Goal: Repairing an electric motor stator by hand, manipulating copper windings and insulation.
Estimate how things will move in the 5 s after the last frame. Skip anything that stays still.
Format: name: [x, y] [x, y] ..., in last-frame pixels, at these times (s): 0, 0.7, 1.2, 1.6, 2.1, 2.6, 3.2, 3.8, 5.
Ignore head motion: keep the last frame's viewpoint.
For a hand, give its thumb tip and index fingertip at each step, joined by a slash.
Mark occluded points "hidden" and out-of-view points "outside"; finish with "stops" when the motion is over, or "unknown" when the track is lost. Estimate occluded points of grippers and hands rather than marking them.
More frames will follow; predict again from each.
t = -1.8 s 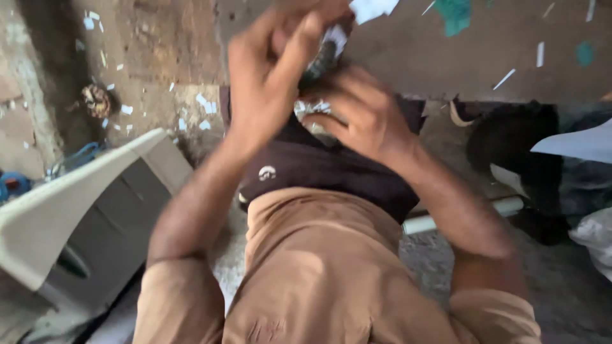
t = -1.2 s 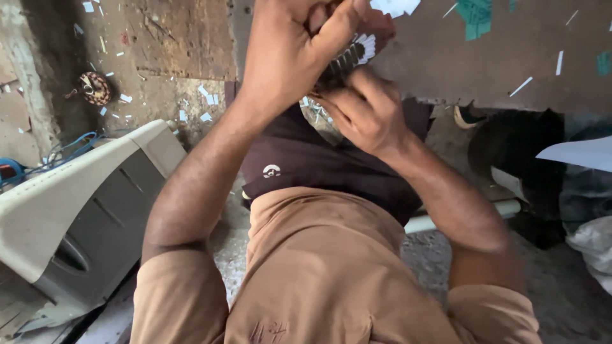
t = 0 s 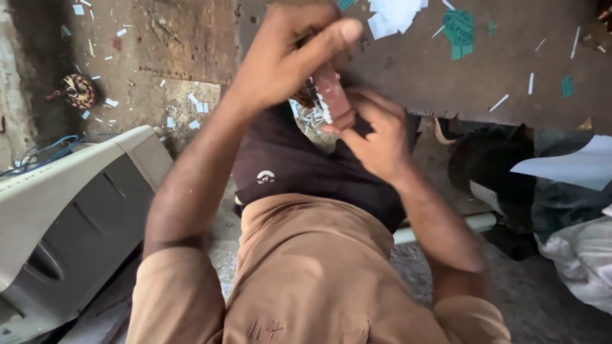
reddish-brown motor stator: [327, 86] [353, 62] [364, 61] [371, 54] [370, 57] [375, 50] [352, 52] [356, 52] [359, 53]
left hand: [350, 31]/[335, 48] [354, 65]/[355, 42] [373, 58]/[364, 48] [384, 51]/[374, 43] [383, 49]/[374, 45] [378, 46]/[388, 47] [345, 114]/[336, 72] [343, 103]/[327, 77] [332, 106]/[332, 86]
right hand: [327, 124]/[339, 100] [342, 105]/[337, 98] [340, 102]/[331, 99] [317, 100]/[336, 80] [324, 99]/[331, 93] [337, 97]/[335, 92] [345, 104]/[359, 82] [351, 99]/[364, 85] [370, 104]/[372, 93]

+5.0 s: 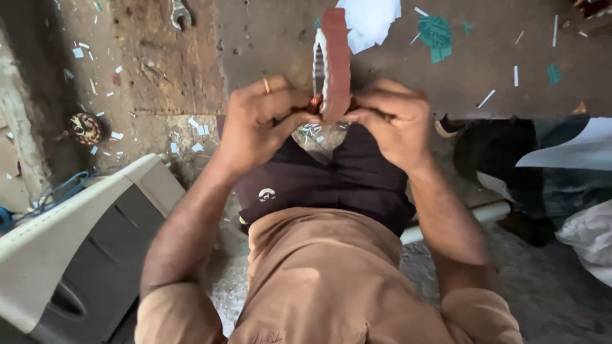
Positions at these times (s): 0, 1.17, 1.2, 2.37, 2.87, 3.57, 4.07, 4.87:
reddish-brown motor stator: [334, 65] [322, 67] [322, 67] [303, 60] [308, 70] [314, 71] [321, 72] [321, 72]
copper wire coil loop: hidden hidden hidden hidden hidden [433, 52] [392, 142] [381, 186]
left hand: [314, 119]/[311, 99] [287, 43]/[285, 63] [281, 39]/[276, 58] [288, 73]/[269, 61] [302, 104]/[262, 68] [339, 32]/[365, 21] [353, 131]/[373, 130] [307, 180]/[309, 180]
right hand: [351, 111]/[352, 101] [370, 90]/[363, 78] [371, 100]/[365, 92] [369, 84]/[369, 86] unknown

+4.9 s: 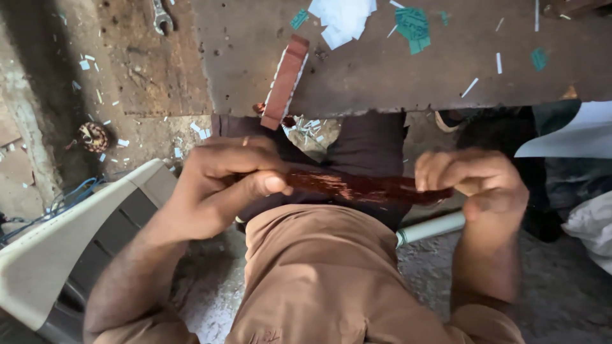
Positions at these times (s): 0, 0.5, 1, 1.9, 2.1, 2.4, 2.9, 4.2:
copper wire coil loop: [363, 188] [365, 132] [344, 123] [377, 125] [381, 127] [346, 111] [304, 89] [297, 89]
left hand: [283, 186]/[288, 185] [276, 118]/[290, 147] [290, 91]/[299, 126] [215, 58]/[219, 67] [231, 74]/[232, 77] [246, 87]/[248, 82] [260, 83]/[257, 81] [261, 87]/[259, 82]
right hand: [487, 203]/[455, 189] [452, 138]/[434, 151] [339, 156]/[350, 128] [358, 148]/[367, 140] [368, 150]/[376, 144] [334, 133]/[341, 124] [297, 111]/[301, 99] [297, 102]/[304, 93]

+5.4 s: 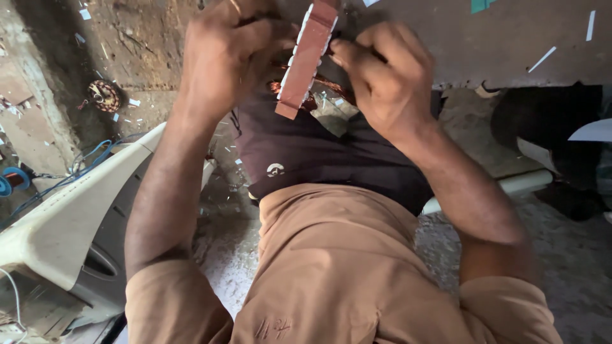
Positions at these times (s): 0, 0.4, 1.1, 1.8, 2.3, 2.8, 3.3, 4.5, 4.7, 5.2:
copper wire coil loop: [325, 76] [327, 70] [345, 75] [345, 75] [345, 75] [329, 72] [330, 71] [354, 74] [355, 75] [357, 78]
green insulation paper piece: hidden hidden [445, 53] [372, 163] [365, 137] [338, 57] hidden hidden hidden hidden
green insulation paper piece: hidden hidden hidden hidden hidden hidden hidden hidden [468, 12] [437, 80]
left hand: [280, 47]/[286, 35] [280, 35]/[288, 25] [235, 16]/[225, 8] [358, 165]/[364, 150] [276, 152]/[272, 147] [286, 35]/[289, 18] [288, 33]/[286, 18] [280, 27]/[279, 16] [276, 26]/[279, 14] [271, 29]/[277, 15]
right hand: [337, 58]/[336, 43] [339, 54]/[342, 52] [445, 73]/[460, 55] [369, 168]/[384, 151] [369, 149]/[377, 137] [341, 63]/[347, 53] [348, 66]/[342, 46] [471, 44]/[478, 18] [467, 33]/[471, 9] [436, 90]/[446, 78]

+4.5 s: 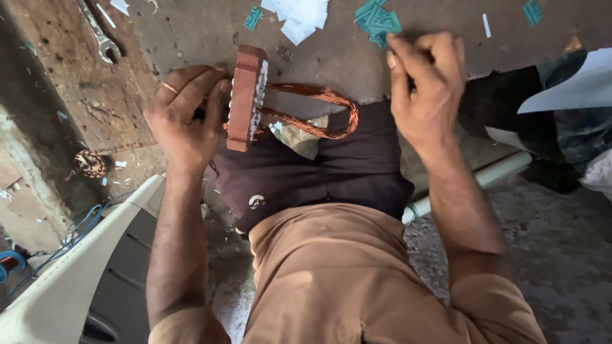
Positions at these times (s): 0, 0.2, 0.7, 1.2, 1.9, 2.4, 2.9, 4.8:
copper wire coil loop: [296, 107] [298, 108] [298, 111] [288, 108] [288, 108] [275, 99] [278, 100] [324, 117]
green insulation paper piece: hidden [384, 37] [374, 97] [344, 119] [292, 156] [269, 116] hidden hidden
left hand: [222, 82]/[219, 73] [219, 81]/[219, 71] [214, 85]/[216, 73] [292, 184]/[279, 170] [234, 183]/[232, 183] [221, 125]/[229, 107] [222, 122]/[228, 102] [220, 89]/[231, 77]
right hand: [394, 62]/[393, 41] [389, 53]/[386, 34] [377, 106]/[381, 95] [355, 150]/[359, 143] [301, 160]/[301, 146] [271, 122]/[273, 110] [269, 124]/[268, 108] [397, 138]/[398, 129]

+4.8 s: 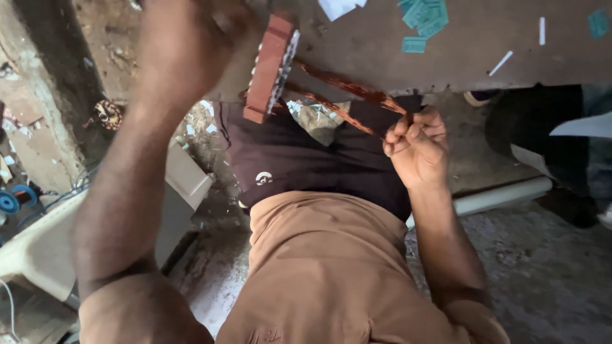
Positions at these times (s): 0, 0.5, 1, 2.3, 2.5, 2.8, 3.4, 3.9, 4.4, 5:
reddish-brown motor stator: [270, 68] [270, 68] [270, 68] [270, 68] [270, 68] [270, 68] [269, 61] [260, 56] [270, 58] [268, 56]
copper wire coil loop: [342, 97] [396, 114] [427, 86] [390, 37] [344, 50] [325, 56] [313, 63] [304, 58] [306, 58] [298, 53]
left hand: [238, 47]/[252, 36] [432, 101]/[416, 84] [453, 55]/[431, 44] unknown
right hand: [416, 129]/[419, 120] [435, 108]/[437, 106] [345, 122]/[325, 98] [347, 60]/[336, 45] [312, 83]/[313, 68] [298, 94]/[294, 80] [293, 102]/[297, 102] [291, 95]/[293, 84] [291, 94]/[292, 88] [291, 108]/[291, 88]

